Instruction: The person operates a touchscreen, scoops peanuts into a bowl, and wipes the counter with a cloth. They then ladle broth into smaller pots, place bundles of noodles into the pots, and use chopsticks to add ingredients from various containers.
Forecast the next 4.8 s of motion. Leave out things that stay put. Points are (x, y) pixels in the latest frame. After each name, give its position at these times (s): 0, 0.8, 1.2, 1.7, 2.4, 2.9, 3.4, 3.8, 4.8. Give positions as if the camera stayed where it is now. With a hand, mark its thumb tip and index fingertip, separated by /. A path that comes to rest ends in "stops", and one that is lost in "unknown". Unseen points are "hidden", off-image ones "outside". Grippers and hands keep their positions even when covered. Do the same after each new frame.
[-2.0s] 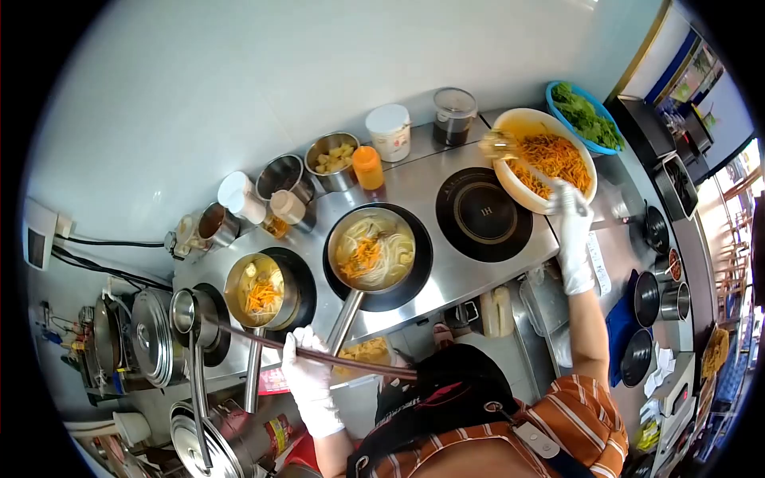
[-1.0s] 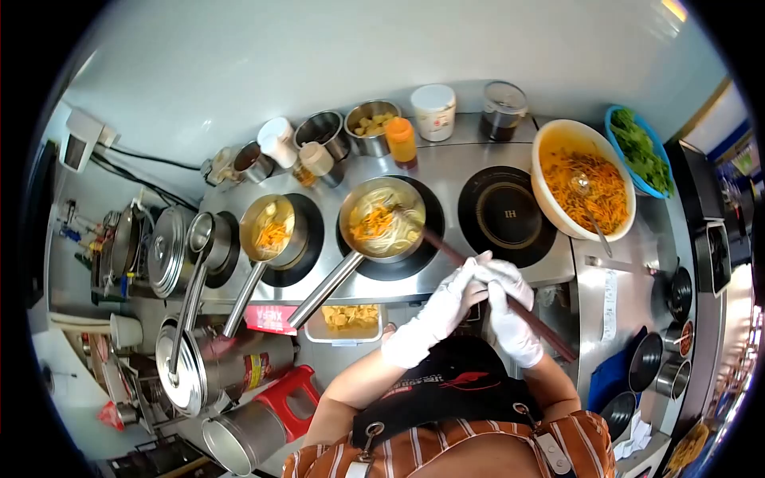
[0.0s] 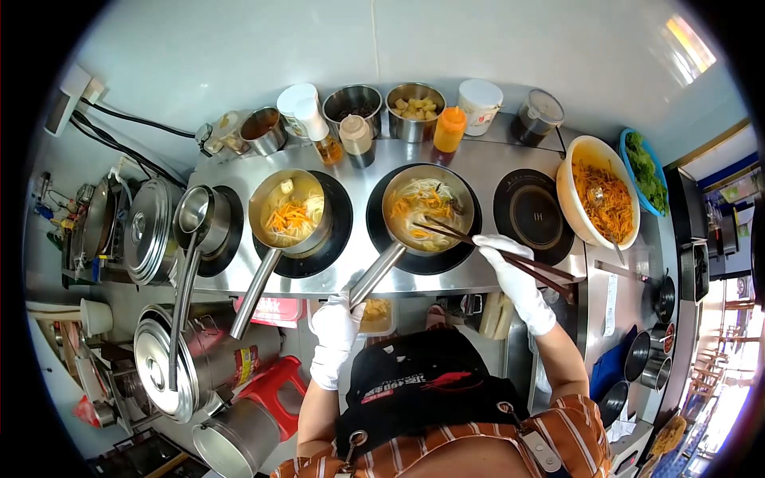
long brown wooden chopsticks: (497, 251) (505, 237) (510, 246) (507, 250) (330, 207) (312, 226) (320, 212) (346, 200) (329, 227)
left hand: (363, 307)/(346, 289) (356, 304)/(340, 287) (332, 300)/(318, 289) (317, 296)/(302, 287) (268, 326)/(251, 315) stops
right hand: (485, 248)/(483, 241) (496, 230)/(490, 231) (494, 241)/(490, 238) (497, 247)/(493, 244) (316, 213)/(313, 209) (296, 228)/(295, 225) (310, 215)/(306, 209) (342, 192)/(339, 189) (317, 227)/(314, 220)

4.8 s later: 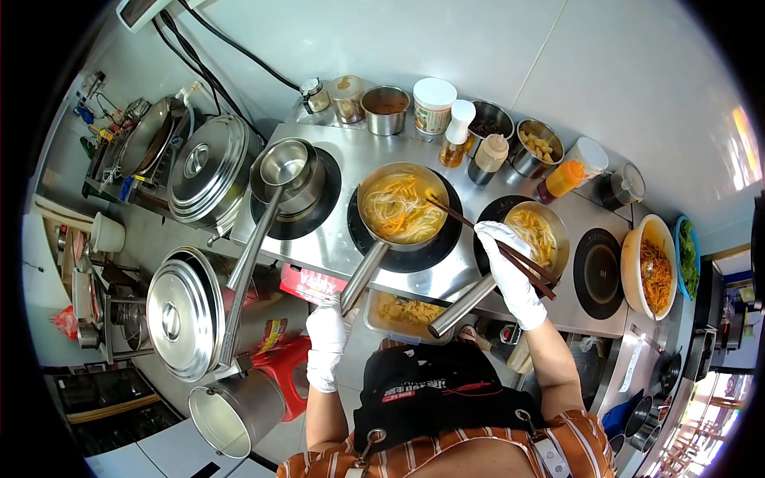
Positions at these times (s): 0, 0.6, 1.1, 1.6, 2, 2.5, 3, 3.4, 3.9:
long brown wooden chopsticks: (495, 241) (462, 244) (482, 235) (492, 228) (623, 279) (598, 289) (600, 299) (621, 304) (598, 304)
left hand: (355, 312)/(338, 296) (354, 312)/(337, 296) (354, 312)/(337, 294) (355, 311)/(337, 295) (432, 314)/(421, 289) (460, 326)/(453, 299) stops
right hand: (482, 237)/(480, 230) (442, 238)/(438, 231) (465, 230)/(463, 228) (477, 224)/(473, 221) (625, 274)/(622, 267) (593, 283)/(593, 277) (598, 296)/(595, 292) (617, 298)/(617, 291) (591, 297)/(592, 291)

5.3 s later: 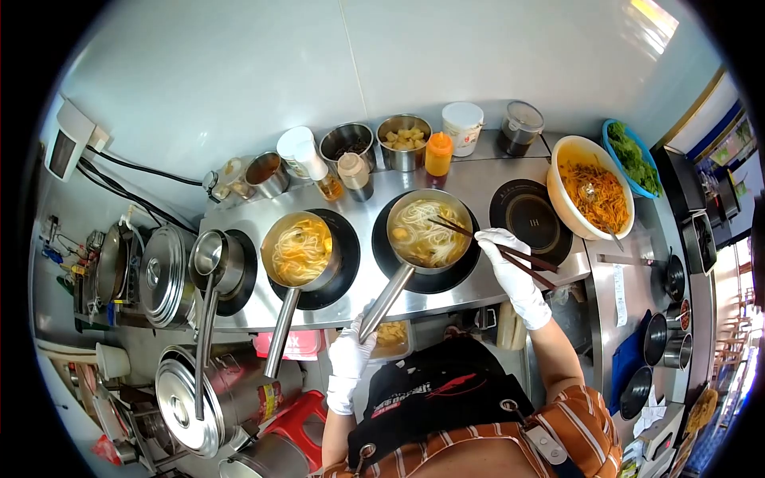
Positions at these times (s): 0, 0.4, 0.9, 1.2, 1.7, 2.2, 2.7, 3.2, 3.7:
long brown wooden chopsticks: (495, 245) (515, 249) (492, 249) (474, 250) stops
right hand: (482, 245)/(480, 239) (499, 247)/(498, 247) (481, 247)/(476, 240) (466, 249)/(461, 243) unknown

